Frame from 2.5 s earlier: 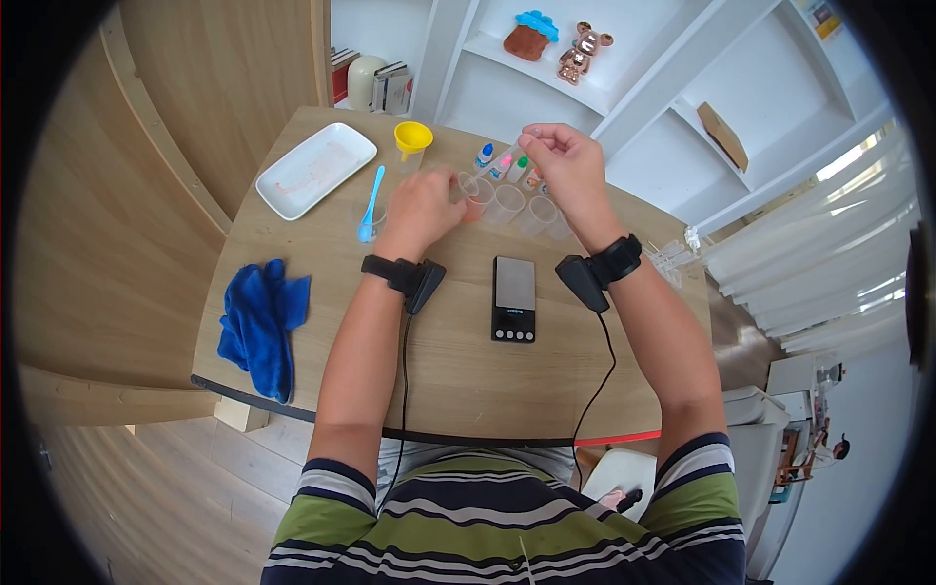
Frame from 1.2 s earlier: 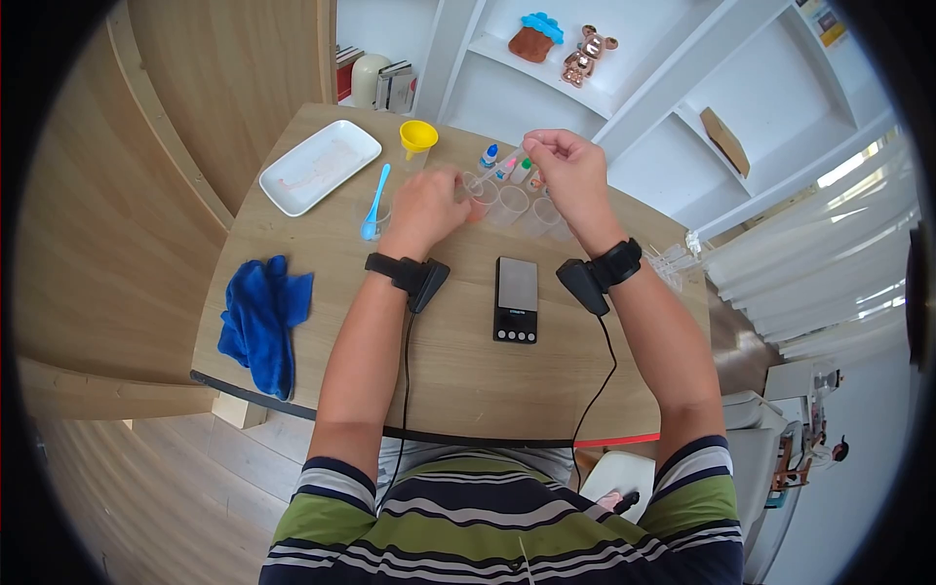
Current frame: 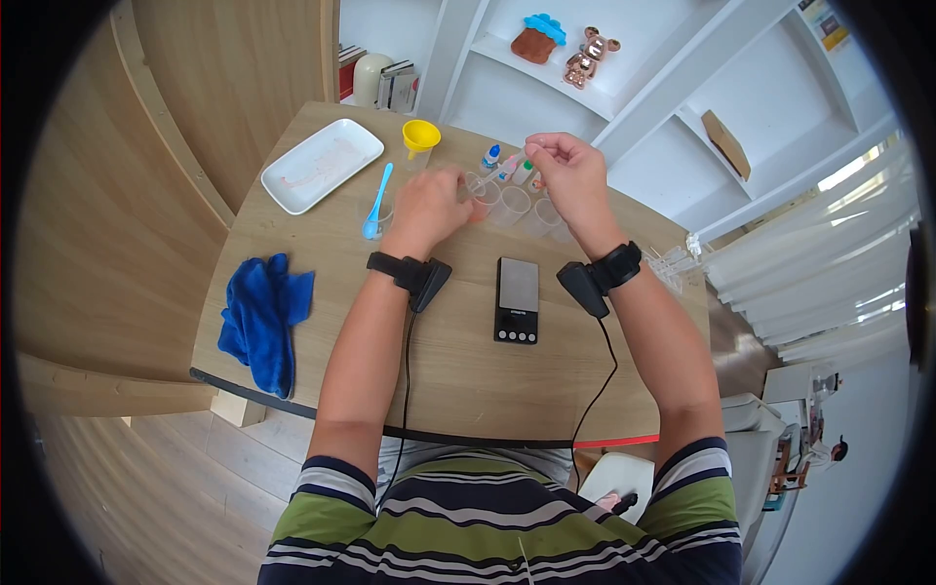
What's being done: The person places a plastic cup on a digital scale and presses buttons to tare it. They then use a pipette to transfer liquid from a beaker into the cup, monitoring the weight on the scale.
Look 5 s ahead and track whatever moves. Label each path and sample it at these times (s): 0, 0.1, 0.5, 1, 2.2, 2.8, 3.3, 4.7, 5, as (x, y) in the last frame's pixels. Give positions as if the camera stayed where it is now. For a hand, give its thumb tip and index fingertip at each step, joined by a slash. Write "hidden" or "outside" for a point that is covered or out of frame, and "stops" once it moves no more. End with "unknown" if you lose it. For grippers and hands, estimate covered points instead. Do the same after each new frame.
clear conical flask: (468, 187) (468, 187) (469, 188) (468, 188) (457, 170) (459, 165) (464, 176) (520, 251) (528, 267)
clear plastic pipette: (506, 162) (506, 163) (507, 164) (508, 166) (552, 185) (531, 188) (526, 188) (498, 191) (498, 191)
left hand: (470, 204)/(457, 185) (469, 204)/(457, 185) (470, 204)/(457, 185) (470, 204)/(457, 184) (473, 185)/(458, 164) (473, 180)/(465, 154) (470, 189)/(481, 165) (535, 255)/(528, 226) (543, 272)/(541, 243)
right hand: (527, 146)/(525, 144) (527, 146)/(524, 144) (525, 146)/(525, 143) (528, 146)/(527, 145) (603, 183)/(597, 190) (583, 184)/(572, 184) (578, 185)/(568, 185) (600, 204)/(602, 195) (612, 253)/(607, 253)

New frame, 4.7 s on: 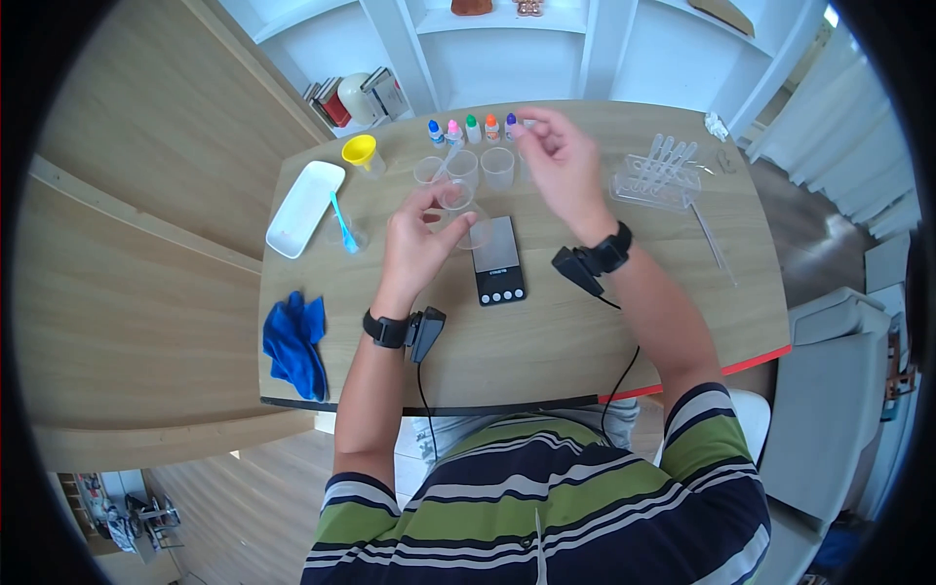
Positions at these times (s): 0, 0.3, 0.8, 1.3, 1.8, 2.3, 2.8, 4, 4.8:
clear conical flask: (464, 215) (486, 226) stops
left hand: (469, 216)/(455, 189) (493, 227)/(483, 198) (497, 227)/(485, 200) (468, 225)/(452, 198) (435, 221)/(431, 247) (465, 260)/(451, 260) (466, 260)/(456, 260) stops
right hand: (508, 135)/(512, 122) (574, 175)/(572, 177) (571, 225)/(570, 231) (554, 249)/(554, 254) (528, 283)/(539, 286) (520, 290)/(535, 292) (514, 293)/(536, 293) (500, 298)/(535, 295) (509, 295)/(537, 294)

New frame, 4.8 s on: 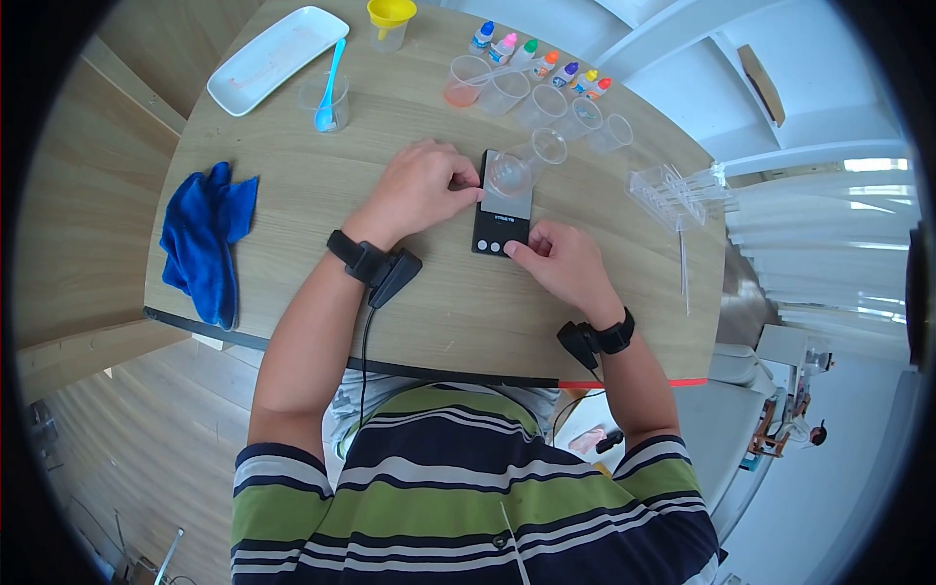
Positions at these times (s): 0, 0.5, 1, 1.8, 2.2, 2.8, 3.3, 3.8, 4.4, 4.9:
right hand: (509, 250)/(534, 258) (521, 253)/(533, 256) (512, 251)/(533, 257) (501, 251)/(535, 259) (509, 251)/(534, 258) (522, 252)/(532, 254) (574, 211)/(568, 225) (604, 197)/(595, 207) stops

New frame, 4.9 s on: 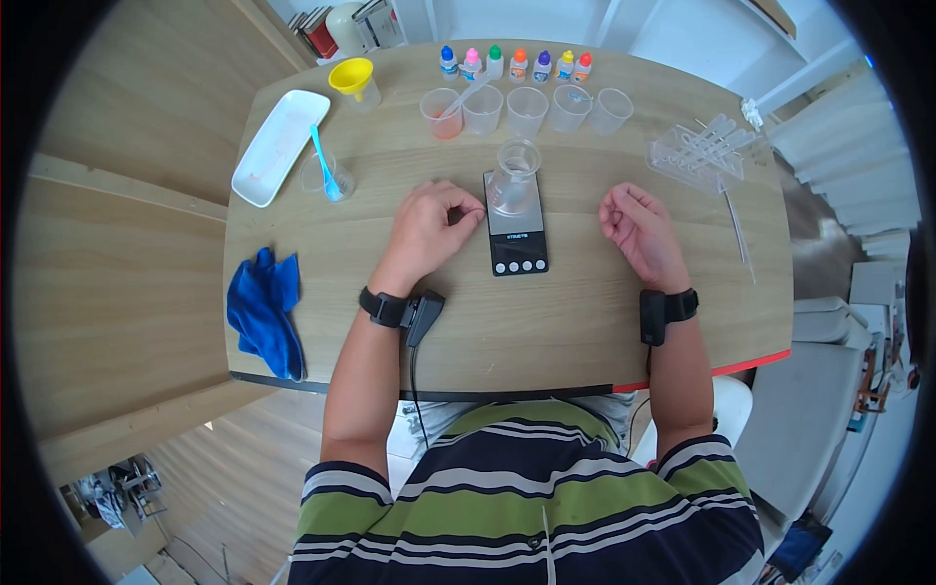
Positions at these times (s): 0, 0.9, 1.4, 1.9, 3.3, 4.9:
clear conical flask: (513, 181) (513, 181) (513, 181) (510, 180) (389, 123) (396, 126)
left hand: (475, 216)/(473, 212) (475, 215)/(473, 212) (488, 203)/(472, 160) (520, 184)/(506, 149) (406, 115)/(380, 108) (339, 180)/(280, 164)

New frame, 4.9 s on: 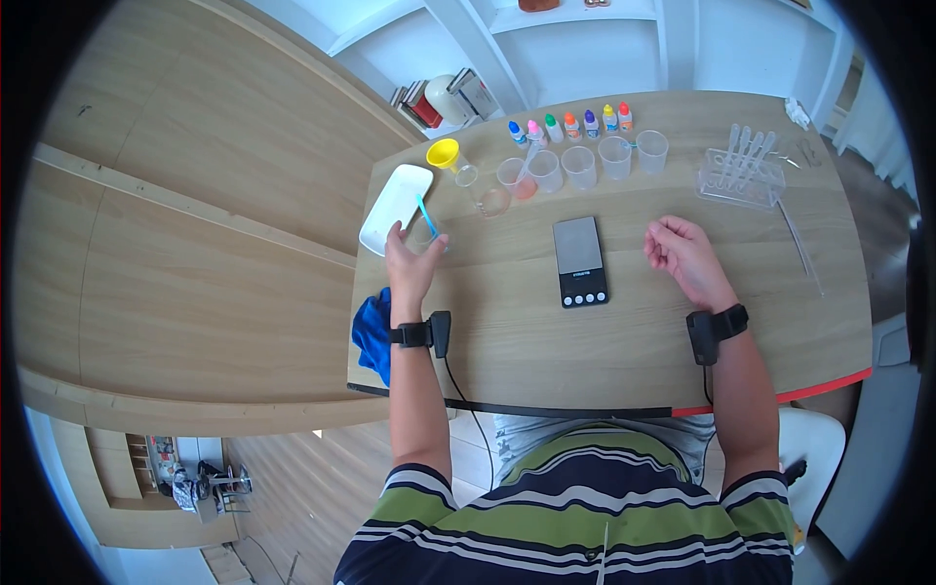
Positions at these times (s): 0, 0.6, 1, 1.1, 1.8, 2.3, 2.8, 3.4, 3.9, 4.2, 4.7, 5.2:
clear plastic cup: (430, 240) (453, 240) (558, 234) (564, 230) (557, 219) (560, 204) (561, 205) (564, 211) stops
blue plastic spoon: (429, 219) (451, 219) (575, 228) (581, 223) (576, 215) (557, 190) (564, 187) (562, 195) (573, 216) (573, 213) (579, 199) (574, 207)
left hand: (442, 236)/(396, 224) (480, 243)/(452, 228) (575, 252)/(557, 215) (579, 250)/(562, 211) (564, 239)/(547, 196) (562, 222)/(557, 171) (561, 226)/(561, 173) (564, 229)/(566, 178) (563, 229)/(565, 179) (563, 229)/(565, 178) (570, 227)/(568, 178) (577, 238)/(568, 190)
right hand: (652, 223)/(649, 238) (651, 225)/(647, 238) (651, 225)/(647, 239) (651, 226)/(647, 239) (588, 231)/(591, 206) (584, 212)/(565, 193) (585, 207)/(575, 196) (584, 210)/(578, 202) (584, 216)/(577, 211) (581, 214)/(576, 209) (589, 198)/(581, 196) (576, 202)/(570, 192)

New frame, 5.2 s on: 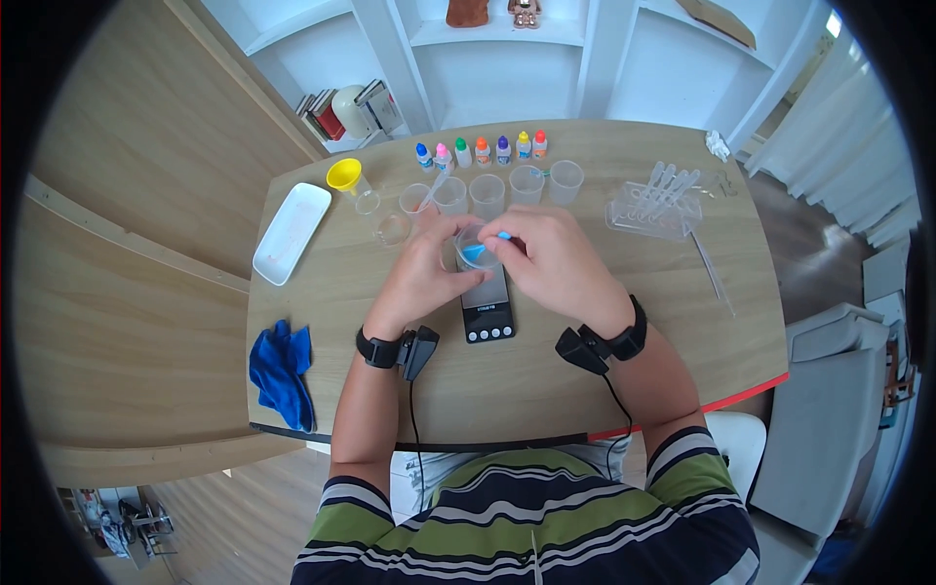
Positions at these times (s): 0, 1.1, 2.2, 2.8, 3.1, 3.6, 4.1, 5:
left hand: (485, 275)/(478, 223) (478, 280)/(461, 228) (456, 269)/(452, 255) stops
right hand: (489, 241)/(483, 230) (515, 297)/(524, 297) (508, 328)/(515, 320) (508, 329)/(515, 321) (505, 334)/(504, 328) (502, 340)/(494, 335) (501, 343)/(491, 335) (498, 346)/(483, 336)

